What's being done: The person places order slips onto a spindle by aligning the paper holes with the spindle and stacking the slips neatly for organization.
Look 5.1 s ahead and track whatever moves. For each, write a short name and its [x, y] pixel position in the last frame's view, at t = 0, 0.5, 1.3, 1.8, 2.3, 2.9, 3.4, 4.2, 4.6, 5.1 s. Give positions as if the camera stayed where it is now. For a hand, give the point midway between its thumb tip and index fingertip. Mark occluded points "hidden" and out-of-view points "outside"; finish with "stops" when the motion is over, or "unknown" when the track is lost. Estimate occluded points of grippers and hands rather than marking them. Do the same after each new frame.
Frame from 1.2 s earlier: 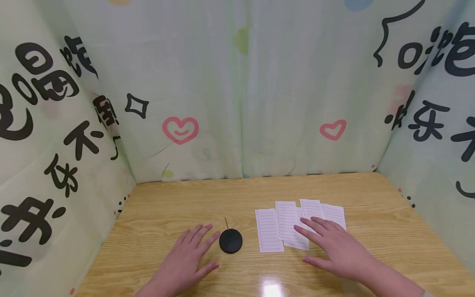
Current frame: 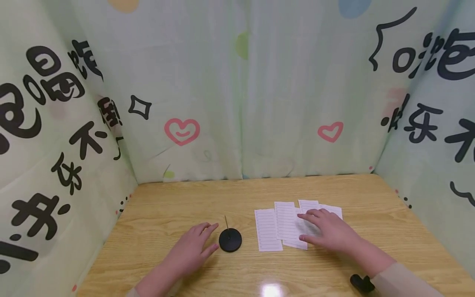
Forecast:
white lined order slip: [286, 220] [286, 220] [286, 220] [286, 220] [286, 220] [284, 219] [285, 218] [279, 214] [265, 221] [257, 226]
left hand: [225, 232] [228, 230] [233, 233] [234, 235] stops
right hand: [304, 224] [300, 219] [295, 209] [294, 207] [293, 207] [291, 202] [292, 198] [288, 196] [274, 201] [266, 204]

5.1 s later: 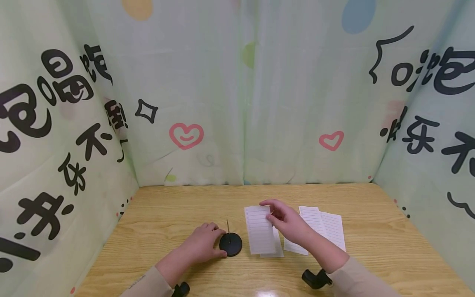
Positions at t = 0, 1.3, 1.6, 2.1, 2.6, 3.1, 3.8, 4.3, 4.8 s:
white lined order slip: [260, 230] [243, 236] [240, 236] [239, 236] [239, 236] [239, 236] [238, 240] [240, 249] [242, 258]
left hand: [233, 242] [230, 217] [233, 214] [234, 215] [236, 215] [235, 214] [233, 218] [235, 226] [235, 233]
right hand: [268, 209] [251, 214] [248, 214] [246, 214] [248, 213] [248, 213] [246, 216] [247, 224] [247, 232]

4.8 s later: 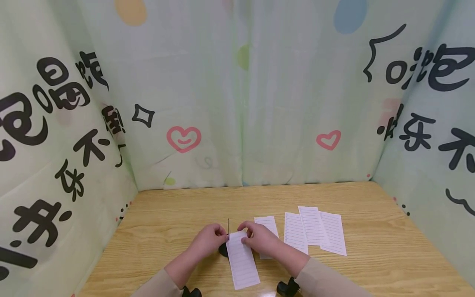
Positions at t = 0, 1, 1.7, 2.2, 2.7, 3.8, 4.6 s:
right hand: [246, 233] [250, 233] [271, 225] [275, 223] [275, 223] [274, 219] [275, 211]

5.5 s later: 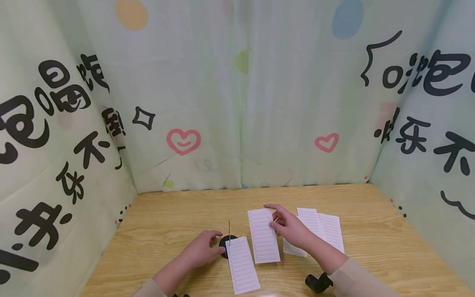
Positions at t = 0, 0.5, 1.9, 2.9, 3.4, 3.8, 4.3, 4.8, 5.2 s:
white lined order slip: [263, 236] [257, 238] [242, 240] [240, 240] [240, 242] [241, 245] [243, 252] [243, 258] [242, 262]
left hand: [231, 239] [230, 228] [237, 217] [236, 216] [235, 217] [234, 220] [235, 227] [235, 234] [235, 237]
right hand: [272, 213] [266, 214] [250, 216] [249, 216] [248, 217] [248, 217] [249, 226] [249, 232] [247, 238]

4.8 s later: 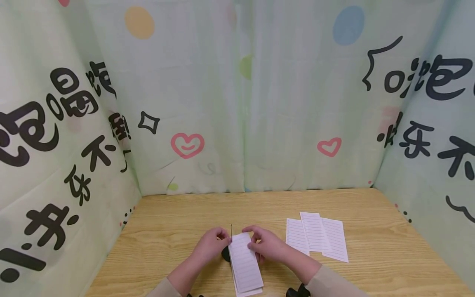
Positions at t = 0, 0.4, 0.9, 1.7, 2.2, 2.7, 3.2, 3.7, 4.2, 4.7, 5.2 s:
right hand: [251, 236] [249, 241] [250, 244] [256, 242] [273, 234] [303, 223] [320, 220] [322, 216] stops

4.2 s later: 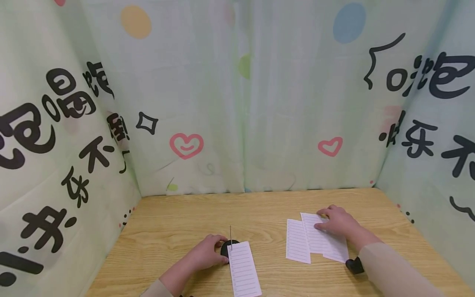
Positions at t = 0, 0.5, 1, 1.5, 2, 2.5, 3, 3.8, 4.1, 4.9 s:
white lined order slip: [315, 233] [315, 232] [317, 232] [317, 232] [318, 234] [315, 226] [295, 230] [268, 238] [264, 241] [249, 245]
left hand: [235, 248] [235, 248] [235, 248] [235, 248] [235, 247] [235, 247] [236, 247] [235, 246] [234, 244] [236, 222]
right hand: [320, 219] [320, 219] [321, 217] [325, 212] [326, 211] [323, 204] [304, 207] [277, 214] [273, 216] [259, 218]

